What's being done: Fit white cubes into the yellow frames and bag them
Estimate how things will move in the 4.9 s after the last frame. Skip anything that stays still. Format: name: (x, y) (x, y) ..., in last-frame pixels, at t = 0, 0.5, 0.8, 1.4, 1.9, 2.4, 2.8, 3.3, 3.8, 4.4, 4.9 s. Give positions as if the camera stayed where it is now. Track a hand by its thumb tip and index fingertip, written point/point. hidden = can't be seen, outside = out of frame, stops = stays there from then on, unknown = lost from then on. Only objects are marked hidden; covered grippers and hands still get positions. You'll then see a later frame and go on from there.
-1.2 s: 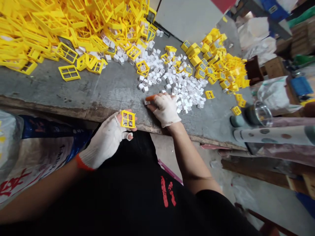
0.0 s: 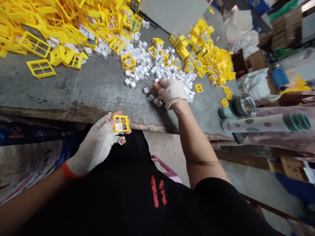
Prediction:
yellow four-pane frame: (121, 123) (121, 124) (122, 124) (122, 128) (113, 122) (122, 129) (119, 124) (120, 127) (118, 127) (106, 128) (88, 115)
small white cube: (119, 127) (119, 128) (119, 128) (115, 127) (111, 127) (114, 128) (117, 128) (118, 132) (115, 131) (102, 132) (84, 119)
small white cube: hidden (146, 96) (141, 99) (128, 107) (109, 119) (112, 120) (115, 121) (117, 124) (115, 123) (102, 124) (83, 112)
small white cube: hidden hidden hidden hidden (133, 92) (131, 127) (123, 127) (124, 130) (121, 132) (109, 133) (92, 117)
small white cube: hidden hidden hidden hidden hidden (149, 102) (149, 102) (141, 111) (139, 113) (103, 126) (81, 104)
left hand: (119, 116)/(120, 114) (116, 118)/(119, 120) (119, 117)/(119, 119) (120, 123)/(121, 121) (109, 117)/(111, 117) (123, 130)/(120, 120) (117, 119)/(117, 119) (120, 122)/(118, 120) (114, 120)/(117, 122) (101, 120)/(108, 121) (81, 109)/(86, 109)
right hand: (154, 86)/(152, 91) (147, 95)/(142, 94) (150, 95)/(147, 89) (120, 130)/(120, 127) (131, 94)/(131, 92) (129, 131)/(127, 129) (153, 106)/(145, 100) (147, 109)/(139, 109) (139, 113)/(138, 113) (127, 120)/(115, 118) (112, 55)/(109, 36)

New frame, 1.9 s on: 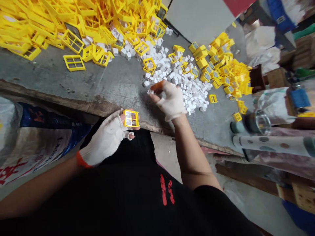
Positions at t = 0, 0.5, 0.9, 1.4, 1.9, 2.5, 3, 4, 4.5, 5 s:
yellow four-pane frame: (131, 119) (140, 126) (136, 122) (137, 125) (134, 124) (125, 123) (110, 108) (113, 110) (119, 121) (120, 125)
yellow plastic housing: hidden hidden hidden hidden hidden hidden hidden (138, 66) (144, 105) (141, 109)
small white cube: (128, 123) (132, 124) (134, 125) (135, 128) (131, 127) (122, 126) (107, 112) (111, 113) (116, 124) (117, 129)
small white cube: (128, 115) (131, 117) (134, 118) (135, 121) (132, 120) (123, 119) (107, 105) (110, 106) (116, 117) (116, 121)
small white cube: (150, 92) (145, 126) (140, 125) (140, 128) (136, 129) (128, 128) (114, 111) (117, 113) (123, 125) (123, 130)
small white cube: hidden (164, 104) (164, 104) (156, 112) (155, 113) (128, 120) (110, 98) (114, 103) (121, 120) (123, 126)
left hand: (130, 113)/(129, 114) (142, 127)/(138, 118) (137, 116)/(134, 116) (140, 119)/(135, 118) (132, 117)/(133, 119) (125, 115)/(127, 117) (107, 102)/(108, 103) (111, 103)/(107, 102) (118, 115)/(114, 114) (119, 119)/(121, 117)
right hand: (147, 94)/(147, 92) (144, 130)/(142, 127) (167, 109)/(160, 102) (161, 111)/(153, 110) (153, 114)/(151, 113) (144, 119)/(132, 116) (133, 55)/(134, 38) (136, 72)/(135, 59) (148, 112)/(144, 108) (142, 114)/(131, 103)

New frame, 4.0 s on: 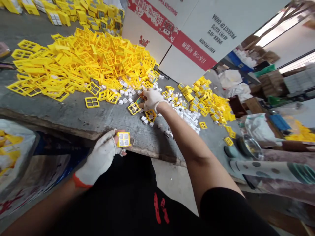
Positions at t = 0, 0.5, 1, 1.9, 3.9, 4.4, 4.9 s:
yellow four-pane frame: (124, 140) (128, 149) (129, 154) (133, 157) hidden hidden hidden
yellow plastic housing: (141, 101) (147, 132) (144, 137) (136, 157) hidden hidden hidden
yellow four-pane frame: (134, 108) (134, 108) (134, 108) (134, 108) (141, 111) (137, 166) (129, 153)
yellow four-pane frame: (150, 115) (150, 115) (150, 115) (150, 115) (150, 115) (150, 115) (159, 112)
small white cube: (121, 143) (126, 153) (126, 157) hidden hidden hidden hidden
small white cube: (121, 136) (125, 146) (126, 150) hidden hidden hidden hidden
small white cube: (127, 143) (131, 154) (131, 158) hidden hidden hidden hidden
small white cube: (127, 136) (132, 151) (133, 156) hidden hidden hidden hidden
left hand: (123, 135)/(117, 132) (128, 145)/(123, 143) (129, 149)/(129, 146) (142, 162)/(141, 149) unknown
right hand: (140, 105)/(139, 96) (150, 139)/(147, 135) (146, 142)/(136, 132) (136, 173)/(134, 149) (134, 117)/(136, 103) (138, 176)/(134, 153) (150, 121)/(153, 114)

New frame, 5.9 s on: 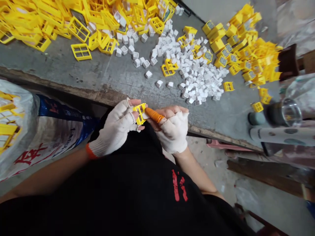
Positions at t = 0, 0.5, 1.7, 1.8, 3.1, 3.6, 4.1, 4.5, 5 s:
yellow four-pane frame: (140, 113) (140, 112) (137, 124) (135, 122) (124, 105) (129, 112) (119, 100) (124, 102) (136, 120)
small white cube: (145, 115) (143, 115) (140, 126) (138, 124) (127, 107) (132, 115) (122, 102) (125, 105) (126, 103)
small white cube: hidden hidden hidden hidden (125, 100) (131, 107) (121, 93) (128, 99) (129, 96)
small white cube: (148, 75) (148, 75) (148, 75) (148, 75) (146, 76) (125, 106) (113, 90) (119, 94) (120, 90)
small white cube: hidden hidden hidden hidden hidden hidden hidden (145, 76) (134, 85)
left hand: (143, 111)/(138, 104) (141, 104)/(138, 104) (137, 108)/(139, 117) (135, 108)/(138, 115) (121, 93)/(123, 96) (126, 104)/(126, 104) (112, 87)/(118, 92) (117, 90)/(124, 97) (138, 106)/(148, 108)
right hand: (150, 117)/(143, 113) (155, 117)/(145, 112) (139, 122)/(131, 117) (138, 121)/(132, 116) (147, 77)/(149, 76) (133, 112)/(130, 109) (157, 66)/(157, 63) (144, 78)/(141, 78) (135, 123)/(129, 119)

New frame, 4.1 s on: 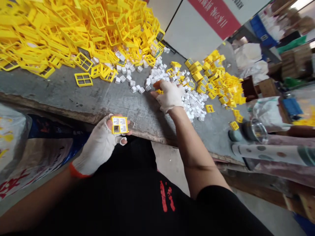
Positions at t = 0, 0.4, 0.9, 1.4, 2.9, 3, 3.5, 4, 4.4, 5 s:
yellow four-pane frame: (120, 125) (122, 124) (134, 143) (125, 121) (121, 138) (123, 139) (127, 137) (133, 142) (129, 143) (133, 148)
yellow plastic housing: hidden hidden hidden hidden (150, 99) (152, 119) (150, 113) (143, 141) (133, 142) (141, 147)
small white cube: (123, 129) (124, 129) (126, 127) (127, 125) (124, 142) (125, 144) (130, 142) hidden hidden hidden
small white cube: (122, 121) (127, 123) (128, 121) (129, 119) (125, 135) (127, 137) (130, 134) hidden hidden hidden
small white cube: (116, 121) (121, 120) (122, 118) (123, 117) (119, 133) (121, 134) (125, 132) hidden hidden hidden
small white cube: hidden (142, 101) (133, 111) (121, 123) (117, 140) (119, 142) (124, 141) hidden hidden hidden
left hand: (116, 119)/(119, 118) (117, 115)/(123, 121) (136, 129)/(145, 131) (125, 112)/(129, 117) (116, 130)/(121, 133) (119, 132)/(123, 134) (125, 129)/(129, 128) (138, 134)/(139, 132) (141, 151)/(139, 135) (137, 143)/(137, 137)
right hand: (152, 93)/(152, 89) (141, 104)/(138, 103) (134, 148)/(128, 143) (132, 70)/(124, 70) (147, 97)/(146, 95) (145, 113)/(148, 113) (149, 123)/(145, 107) (143, 154)/(137, 129) (137, 150)/(129, 138) (137, 161)/(137, 138)

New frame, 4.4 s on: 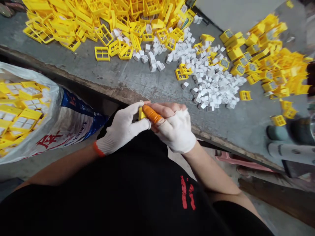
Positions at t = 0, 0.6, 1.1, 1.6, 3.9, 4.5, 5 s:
yellow four-pane frame: (141, 114) (145, 119) (146, 123) (146, 120) hidden hidden hidden
yellow plastic housing: (146, 113) (153, 119) (154, 123) (148, 116) hidden hidden hidden
yellow four-pane frame: (186, 69) (186, 69) (186, 69) (186, 69) (191, 60) (134, 70) (142, 82)
small white cube: hidden hidden hidden hidden hidden (157, 70) (148, 77)
left hand: (153, 122)/(153, 108) (149, 114)/(150, 110) (151, 119)/(151, 113) (152, 130)/(148, 112) unknown
right hand: (149, 122)/(142, 109) (148, 132)/(150, 111) (150, 135)/(153, 114) (154, 127)/(149, 109) (182, 71)/(184, 78) (158, 73)/(160, 70) (145, 96)/(147, 99)

